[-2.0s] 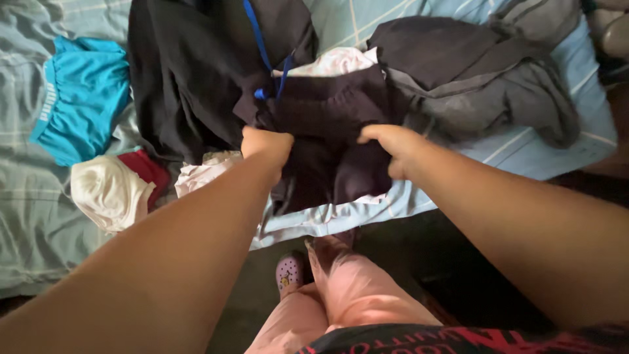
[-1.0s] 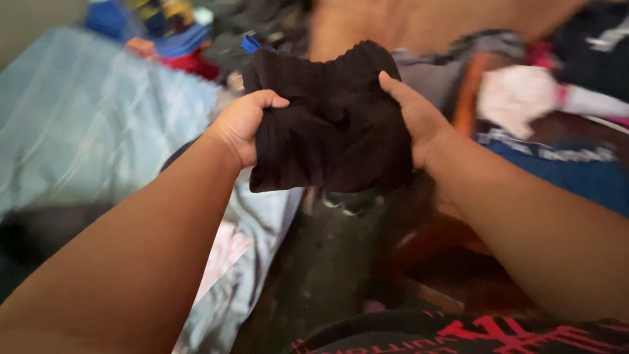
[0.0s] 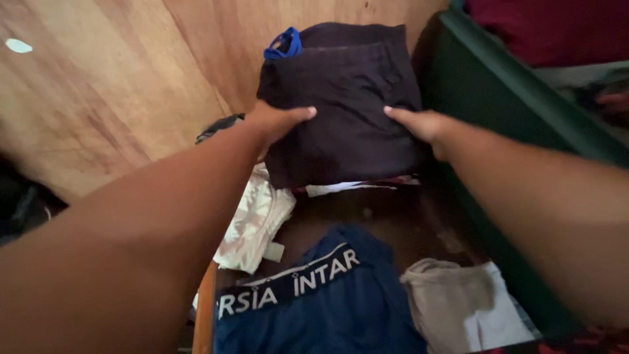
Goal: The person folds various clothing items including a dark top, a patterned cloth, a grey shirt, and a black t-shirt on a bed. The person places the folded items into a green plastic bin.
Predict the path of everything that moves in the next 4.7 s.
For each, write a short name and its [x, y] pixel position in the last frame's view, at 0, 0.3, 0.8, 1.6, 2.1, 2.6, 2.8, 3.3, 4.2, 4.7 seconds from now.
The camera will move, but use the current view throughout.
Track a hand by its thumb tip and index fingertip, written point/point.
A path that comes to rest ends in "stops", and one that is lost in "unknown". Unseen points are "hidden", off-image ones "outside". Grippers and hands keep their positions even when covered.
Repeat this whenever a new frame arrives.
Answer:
dark shorts with blue drawstring: [341, 114] [346, 121] [350, 131] [356, 132] [357, 106] stops
left hand: [313, 109]/[285, 99] [316, 120]/[285, 130] [320, 122]/[259, 96] [347, 97]/[330, 59] [163, 174]/[69, 131] outside outside outside outside outside
right hand: [385, 111]/[407, 120] [382, 114]/[398, 130] [387, 106]/[423, 56] [359, 87]/[357, 58] [170, 114]/[169, 65] outside outside outside outside outside

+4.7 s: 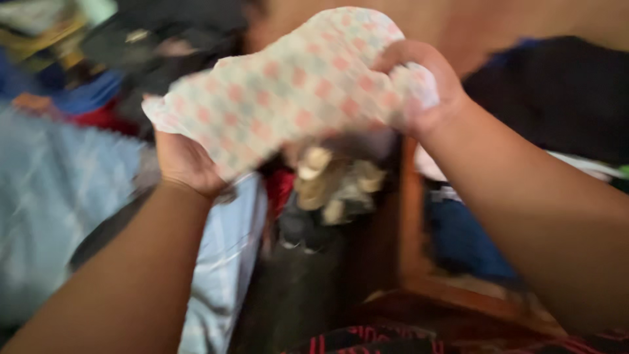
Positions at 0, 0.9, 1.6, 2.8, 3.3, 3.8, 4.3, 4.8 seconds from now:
pink and white patterned cloth: [295, 93] outside outside hidden hidden hidden hidden hidden
grey t-shirt: [116, 224] [116, 224] [116, 224] [116, 224] [116, 224] [116, 224] [9, 197] outside
left hand: [161, 84]/[229, 69] outside outside [374, 139]/[367, 69] [137, 251]/[104, 217] [131, 292]/[136, 272] [55, 236]/[43, 223] unknown
right hand: [379, 64]/[346, 54] outside outside [398, 82]/[443, 14] [176, 157]/[184, 100] [159, 217]/[140, 202] [76, 195]/[74, 195] outside

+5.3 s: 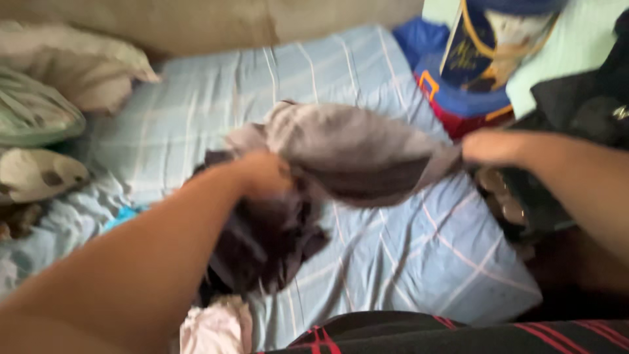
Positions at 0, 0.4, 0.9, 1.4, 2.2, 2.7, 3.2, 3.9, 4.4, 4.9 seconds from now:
grey t-shirt: [354, 152] [353, 204] [355, 200] [334, 164] [323, 121] [322, 194] outside [330, 166] [329, 194] [330, 193]
left hand: [284, 185]/[282, 178] [290, 268]/[284, 260] [293, 246]/[287, 250] [230, 156]/[234, 155] [140, 94]/[147, 90] [218, 196]/[225, 194] outside [217, 188]/[217, 177] [202, 221]/[200, 231] [224, 199]/[227, 190]
right hand: [466, 160]/[467, 161] [446, 259]/[437, 240] [443, 241]/[444, 230] [467, 135]/[472, 131] [485, 75]/[481, 74] [458, 190]/[453, 195] outside [469, 183]/[468, 171] [468, 220]/[469, 231] [457, 212]/[457, 209]

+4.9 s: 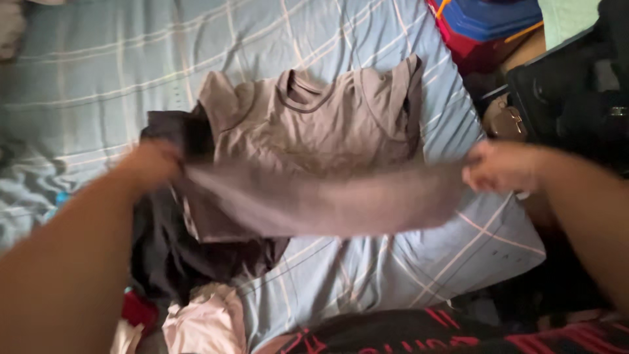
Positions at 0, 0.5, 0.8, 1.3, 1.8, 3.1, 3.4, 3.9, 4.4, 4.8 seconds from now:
grey t-shirt: [314, 162] [324, 129] [319, 130] [337, 118] [423, 49] [355, 174] [355, 211] [357, 191] [357, 184] [357, 184]
left hand: [183, 179]/[185, 164] [222, 87]/[197, 81] [271, 130]/[261, 113] [334, 90]/[358, 45] outside [283, 222]/[299, 208] [288, 291]/[301, 283] [299, 227]/[309, 207] [326, 171]/[330, 155] [359, 152]/[383, 126]
right hand: [467, 174]/[465, 168] [437, 92]/[451, 87] [366, 178]/[368, 196] [380, 84]/[384, 71] outside [422, 214]/[414, 193] [412, 288]/[403, 276] [403, 228]/[405, 208] [393, 142]/[414, 131] [388, 147]/[390, 139]

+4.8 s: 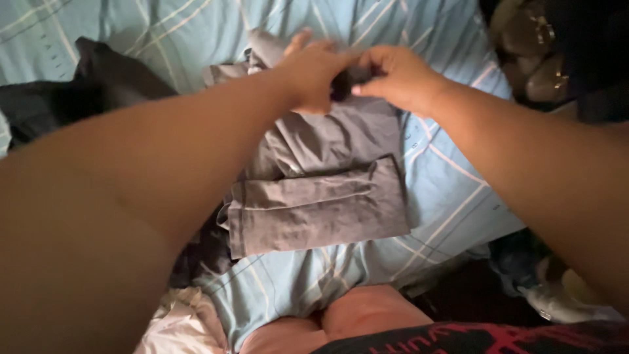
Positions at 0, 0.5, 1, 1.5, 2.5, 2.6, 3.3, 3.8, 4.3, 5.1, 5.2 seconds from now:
grey t-shirt: [319, 152] [319, 168] [322, 174] [317, 189] [327, 196] [329, 194] [329, 185] [321, 189] [303, 206] outside outside
left hand: [318, 103]/[348, 58] [253, 117]/[259, 113] [302, 203]/[296, 186] [251, 131]/[264, 120] [309, 185]/[281, 139] [327, 187]/[286, 132] [257, 155]/[263, 138] [283, 231]/[301, 208] [347, 180]/[325, 175] unknown
right hand: [357, 90]/[359, 78] [401, 124]/[395, 110] [394, 176]/[388, 165] [397, 177]/[394, 170] [378, 129]/[374, 128] [380, 118]/[374, 117] [395, 144]/[389, 135] [388, 180]/[403, 175] [354, 215]/[339, 200] outside/[569, 270] outside

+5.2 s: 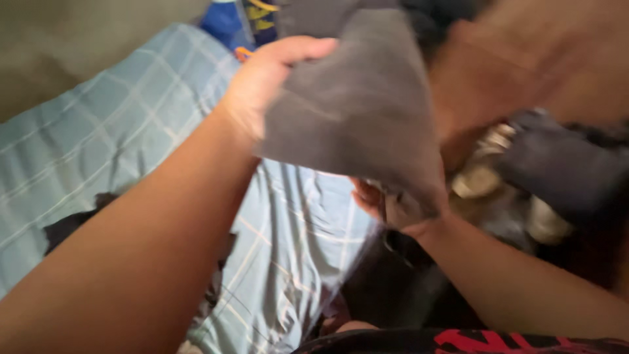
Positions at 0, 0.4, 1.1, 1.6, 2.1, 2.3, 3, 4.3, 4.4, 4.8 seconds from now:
grey t-shirt: [359, 113] [520, 147] outside outside outside outside hidden hidden hidden hidden
black garment with white tag: [74, 224] [74, 224] [74, 224] [74, 224] [74, 224] [74, 224] [74, 224] [156, 255] [171, 251] [180, 251]
left hand: [325, 48]/[350, 58] [459, 75]/[470, 86] outside outside outside outside [297, 177]/[259, 129] [246, 233]/[237, 233] [223, 247]/[220, 248] [131, 245]/[94, 222]
right hand: [407, 151]/[370, 151] outside/[610, 196] outside outside outside outside [357, 136]/[386, 88] [229, 186]/[230, 188] [258, 199]/[259, 189] [255, 205]/[253, 188]

